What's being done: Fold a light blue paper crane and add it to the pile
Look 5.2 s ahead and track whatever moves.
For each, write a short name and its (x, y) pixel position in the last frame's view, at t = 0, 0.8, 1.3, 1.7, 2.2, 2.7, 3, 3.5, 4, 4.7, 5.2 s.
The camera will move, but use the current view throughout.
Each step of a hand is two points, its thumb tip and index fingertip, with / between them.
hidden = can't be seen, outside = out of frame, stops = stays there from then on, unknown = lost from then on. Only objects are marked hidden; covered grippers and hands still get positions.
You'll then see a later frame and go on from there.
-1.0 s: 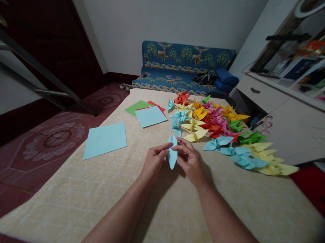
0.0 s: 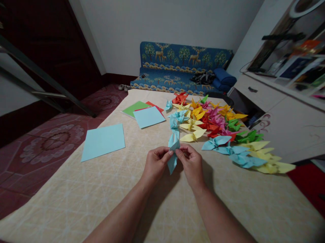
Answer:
light blue partly folded paper crane: (173, 152) (172, 155) (172, 157) (172, 158) (175, 163) (179, 151) (176, 151) (170, 151) (174, 157) (174, 161) (174, 162)
left hand: (176, 152)/(176, 152) (175, 151)/(172, 155) (173, 151)/(170, 156) (172, 152)/(168, 155) (179, 158)/(172, 153) (167, 146)/(164, 146) (170, 144)/(174, 154) (174, 150)/(173, 154) (178, 154)/(173, 151) (172, 155)/(173, 156) (173, 153)/(173, 155)
right hand: (177, 149)/(177, 150) (175, 150)/(179, 154) (174, 151)/(178, 155) (173, 152)/(180, 153) (174, 152)/(177, 156) (181, 148)/(185, 153) (178, 156)/(176, 155) (181, 152)/(177, 149) (175, 154)/(175, 149) (179, 155)/(176, 156) (180, 155)/(174, 156)

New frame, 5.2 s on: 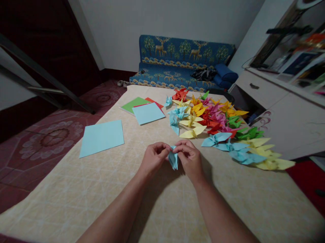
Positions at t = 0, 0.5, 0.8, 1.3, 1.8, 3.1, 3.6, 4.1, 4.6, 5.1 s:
light blue partly folded paper crane: (174, 158) (173, 151) (173, 151) (175, 156) (175, 153) (173, 160) (173, 161) (172, 162) (174, 154) (174, 152)
left hand: (173, 150)/(173, 152) (173, 148)/(168, 139) (174, 148)/(170, 142) (176, 148)/(175, 146) (176, 149)/(175, 144) (173, 149)/(173, 150) (170, 153)/(174, 155) (169, 151)/(172, 155) (175, 150)/(169, 140) (175, 151)/(172, 147)
right hand: (179, 151)/(173, 153) (181, 148)/(180, 142) (176, 149)/(178, 145) (178, 149)/(178, 146) (177, 148)/(180, 148) (178, 151)/(175, 150) (180, 153)/(175, 152) (179, 152)/(172, 152) (181, 149)/(177, 147) (178, 148)/(178, 147)

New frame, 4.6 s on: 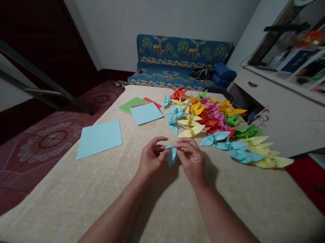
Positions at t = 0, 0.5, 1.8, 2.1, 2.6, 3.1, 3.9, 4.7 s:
light blue partly folded paper crane: (172, 154) (172, 152) (172, 160) (171, 164) (167, 166) (169, 143) (167, 149) (165, 150)
left hand: (173, 150)/(167, 140) (173, 151)/(170, 147) (172, 150)/(172, 152) (170, 151)/(171, 154) (171, 153)/(169, 154) (173, 147)/(168, 143) (172, 146)/(167, 153) (173, 148)/(168, 150)
right hand: (179, 148)/(175, 147) (176, 148)/(177, 147) (173, 149)/(174, 151) (172, 150)/(174, 155) (170, 156)/(173, 158) (171, 149)/(174, 150) (170, 150)/(173, 155) (169, 153)/(172, 158)

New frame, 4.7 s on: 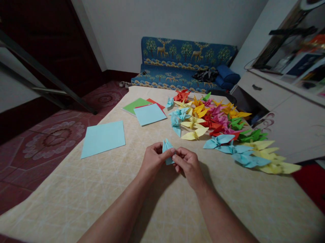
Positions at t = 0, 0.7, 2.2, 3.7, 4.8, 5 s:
light blue partly folded paper crane: (168, 151) (166, 157) (175, 145) (177, 146) (176, 152) (176, 153)
left hand: (177, 150)/(172, 152) (166, 142)/(160, 158) (175, 148)/(169, 148) (173, 146)/(176, 148) (182, 156)/(178, 149) (180, 153)/(175, 153)
right hand: (172, 155)/(175, 160) (167, 160)/(172, 166) (179, 149)/(182, 143) (181, 150)/(179, 148) stops

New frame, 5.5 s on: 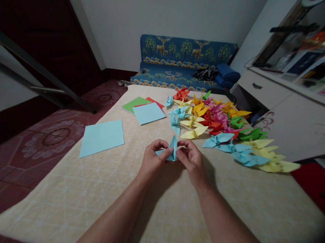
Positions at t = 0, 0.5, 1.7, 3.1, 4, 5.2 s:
light blue partly folded paper crane: (171, 151) (177, 147) (175, 147) (175, 152) stops
left hand: (176, 148)/(169, 150) (180, 156)/(175, 145) (176, 148)/(172, 150) (176, 150)/(174, 154) (180, 154)/(174, 149) (171, 147)/(174, 149)
right hand: (177, 150)/(178, 145) (181, 147)/(180, 144) (175, 152)/(174, 146) (175, 149)/(176, 152) (180, 148)/(181, 144) (180, 153)/(175, 153)

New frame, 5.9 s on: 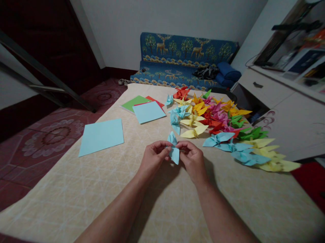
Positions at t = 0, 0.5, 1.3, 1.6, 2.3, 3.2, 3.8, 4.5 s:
left hand: (175, 148)/(173, 147) (174, 149)/(174, 147) (174, 150)/(172, 147) (178, 153)/(174, 147) (175, 155)/(174, 150) (176, 150)/(172, 150) (175, 149)/(174, 145) (171, 145)/(174, 153)
right hand: (177, 152)/(176, 147) (179, 152)/(177, 150) (177, 151)/(178, 144) (176, 151)/(178, 145) (178, 151)/(176, 148) (174, 150)/(181, 145) (178, 146)/(183, 148) (180, 146)/(181, 140)

